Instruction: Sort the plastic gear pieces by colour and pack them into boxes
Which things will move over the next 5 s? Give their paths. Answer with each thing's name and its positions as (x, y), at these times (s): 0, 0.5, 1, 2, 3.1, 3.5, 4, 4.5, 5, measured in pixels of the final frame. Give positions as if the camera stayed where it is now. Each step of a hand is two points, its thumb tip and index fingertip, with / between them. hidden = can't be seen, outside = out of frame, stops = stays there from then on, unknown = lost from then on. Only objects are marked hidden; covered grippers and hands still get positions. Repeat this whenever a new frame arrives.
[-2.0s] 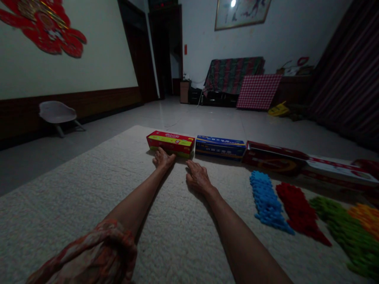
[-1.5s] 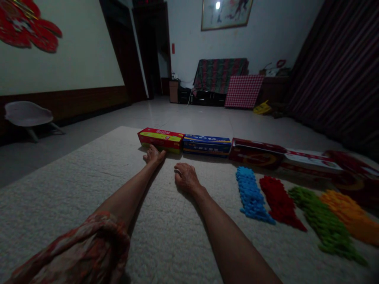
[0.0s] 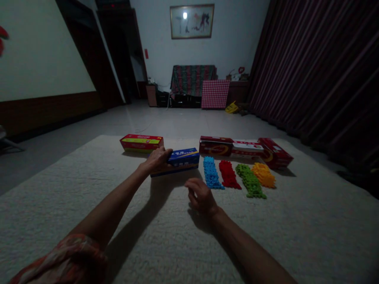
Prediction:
blue cardboard box: (176, 161) (192, 199) (188, 198) (186, 191) (186, 192) (187, 193) (191, 193) (189, 192) (182, 193)
left hand: (171, 166)/(173, 152) (181, 203)/(186, 182) (171, 194)/(175, 179) (166, 193)/(174, 177) (166, 188)/(165, 168) (167, 188)/(166, 167) (171, 193)/(173, 179) (166, 189)/(168, 173) (155, 190)/(161, 175)
right hand: (192, 192)/(184, 186) (204, 202)/(200, 189) (209, 208)/(200, 190) (210, 192)/(204, 182) (215, 191)/(208, 182) (213, 195)/(208, 185) (223, 201)/(212, 184) (217, 193)/(209, 182) (209, 196)/(203, 182)

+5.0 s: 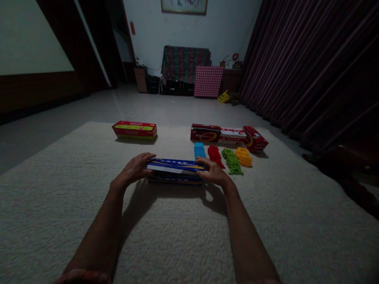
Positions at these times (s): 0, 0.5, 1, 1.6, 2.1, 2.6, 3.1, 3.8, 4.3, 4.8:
blue cardboard box: (175, 171) (177, 172) (176, 171) (174, 171) (175, 168) (167, 171) stops
left hand: (152, 170)/(156, 157) (163, 172)/(164, 162) (182, 177)/(182, 163) (190, 167)/(190, 161) (180, 148)/(182, 140) (154, 153)/(150, 144) (145, 159)/(144, 148) (148, 159)/(150, 151) (147, 159)/(149, 158) (148, 166)/(150, 159)
right hand: (198, 173)/(193, 162) (195, 180)/(197, 160) (192, 183)/(200, 158) (191, 183)/(196, 160) (190, 183)/(195, 161) (187, 188)/(190, 163) (189, 183)/(192, 165) (187, 169)/(189, 161) (198, 170)/(197, 164) (193, 170)/(191, 167)

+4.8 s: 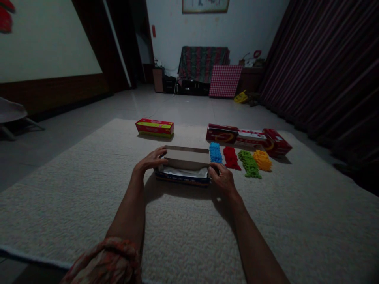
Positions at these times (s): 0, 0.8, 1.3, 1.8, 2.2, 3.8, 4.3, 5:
blue plastic gear piece: hidden hidden hidden hidden (217, 165) (217, 166) (226, 175) (227, 178)
left hand: (167, 161)/(169, 155) (159, 155)/(166, 149) (160, 154)/(166, 148) (171, 150)/(173, 146) (172, 153)/(173, 152) stops
right hand: (210, 168)/(207, 165) (209, 172)/(205, 163) (211, 174)/(205, 163) (210, 174)/(205, 164) (223, 162)/(219, 160) (223, 170)/(219, 169) (229, 176)/(223, 176) (220, 159)/(218, 156)

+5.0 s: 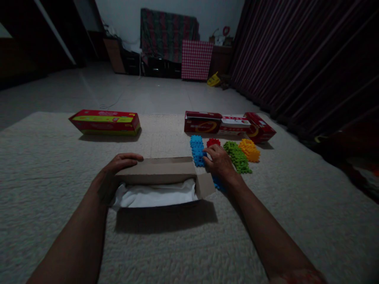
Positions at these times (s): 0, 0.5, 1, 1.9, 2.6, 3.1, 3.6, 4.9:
blue cardboard box: (157, 187) (158, 187) (160, 186) (165, 185) (160, 182) (148, 187) (159, 186) (158, 186)
blue gear piece with four-pane window: (202, 159) (203, 158) (205, 159) (136, 198) (134, 199) (135, 200) (135, 199) (133, 197)
right hand: (205, 157)/(201, 153) (206, 157)/(203, 155) (209, 157)/(205, 156) (145, 191)/(141, 197) (145, 197)/(139, 208) (145, 199)/(142, 209) (145, 200)/(136, 206) (147, 201)/(146, 211)

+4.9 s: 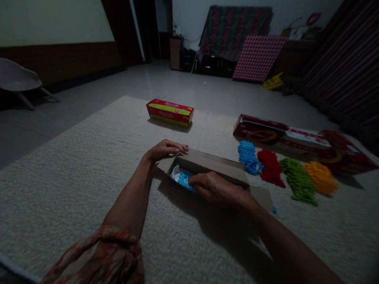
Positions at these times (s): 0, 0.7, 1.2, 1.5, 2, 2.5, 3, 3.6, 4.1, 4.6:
blue gear piece with arched opening: (254, 167) (254, 167) (252, 167) (252, 167) (231, 165) (203, 185) (200, 187) (203, 188) stops
blue plastic gear piece: hidden hidden hidden hidden hidden hidden hidden hidden (250, 163) (265, 158)
right hand: (198, 187)/(197, 195) (271, 158)/(262, 155) (260, 165)/(259, 160) (259, 165)/(258, 162) (234, 160)/(231, 157) (212, 178)/(210, 182) (213, 181)/(210, 186) (242, 161)/(239, 164) (253, 164)/(249, 159) (266, 155)/(263, 152)

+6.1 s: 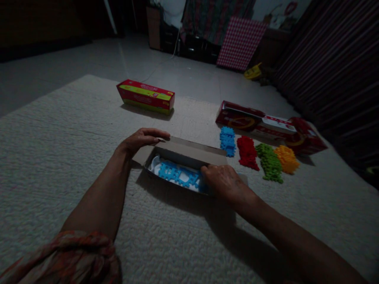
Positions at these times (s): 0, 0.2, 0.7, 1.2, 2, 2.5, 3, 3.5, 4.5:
blue plastic gear piece: hidden hidden hidden hidden hidden hidden (229, 147) (231, 147) (226, 156)
right hand: (210, 175)/(205, 178) (204, 182)/(206, 185) (206, 192)/(208, 192) (203, 191)/(206, 190) (210, 191)/(211, 195) (211, 193)/(213, 194) (226, 168)/(224, 174) (235, 148)/(232, 144) (231, 149)/(226, 147)

